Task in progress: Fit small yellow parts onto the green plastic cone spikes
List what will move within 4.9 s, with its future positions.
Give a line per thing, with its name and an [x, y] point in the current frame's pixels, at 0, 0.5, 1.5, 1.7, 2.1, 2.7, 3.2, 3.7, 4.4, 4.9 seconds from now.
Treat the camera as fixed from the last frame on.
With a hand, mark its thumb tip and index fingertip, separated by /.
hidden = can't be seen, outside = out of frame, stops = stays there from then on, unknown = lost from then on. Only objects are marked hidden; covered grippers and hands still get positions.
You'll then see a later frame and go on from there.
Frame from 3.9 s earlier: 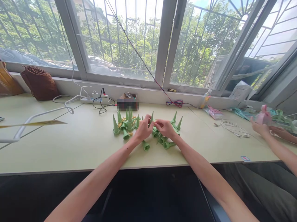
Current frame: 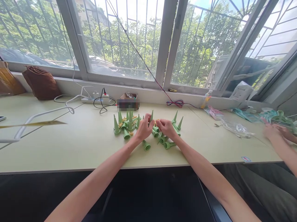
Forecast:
left hand: [155, 121]/[153, 119] [154, 120]/[152, 119] [154, 120]/[153, 119] [154, 121]/[152, 119] [155, 121]/[153, 120] [154, 121]/[153, 120] [154, 119]/[152, 118] [155, 120]/[152, 121] [156, 120]/[153, 123] [154, 124]/[151, 127]
right hand: [156, 121]/[159, 128] [156, 122]/[157, 125] [156, 121]/[157, 125] [156, 121]/[157, 126] [155, 122]/[157, 127] [156, 121]/[159, 129] [161, 117]/[160, 125] stops

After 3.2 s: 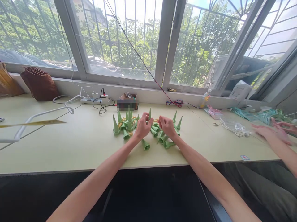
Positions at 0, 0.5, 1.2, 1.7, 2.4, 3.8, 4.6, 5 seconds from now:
green plastic cone: [150, 116] [151, 117] [153, 118] [153, 121] [147, 123] stops
left hand: [153, 119]/[151, 118] [155, 120]/[151, 121] [156, 120]/[152, 123] [153, 123]/[151, 127] [148, 123]/[148, 123] [148, 119]/[148, 119] [157, 133]/[155, 134] [156, 135]/[156, 133]

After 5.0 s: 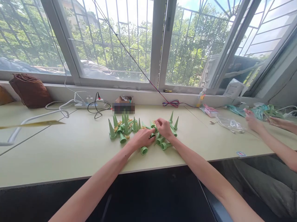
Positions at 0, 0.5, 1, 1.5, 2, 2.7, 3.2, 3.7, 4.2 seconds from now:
green plastic cone: [151, 135] [151, 135] [151, 134] [152, 131] [152, 127] [152, 121] stops
left hand: [153, 137]/[153, 135] [153, 136]/[152, 134] [153, 136]/[153, 136] [156, 132]/[156, 131] [155, 128]/[155, 126] [155, 127]/[151, 126] [154, 127]/[151, 120] stops
right hand: [156, 120]/[156, 125] [155, 121]/[156, 126] [155, 121]/[155, 126] [155, 120]/[156, 126] [155, 120]/[154, 125] [160, 117]/[157, 119] [160, 122]/[158, 121] [157, 124]/[155, 125] [156, 125]/[154, 130]

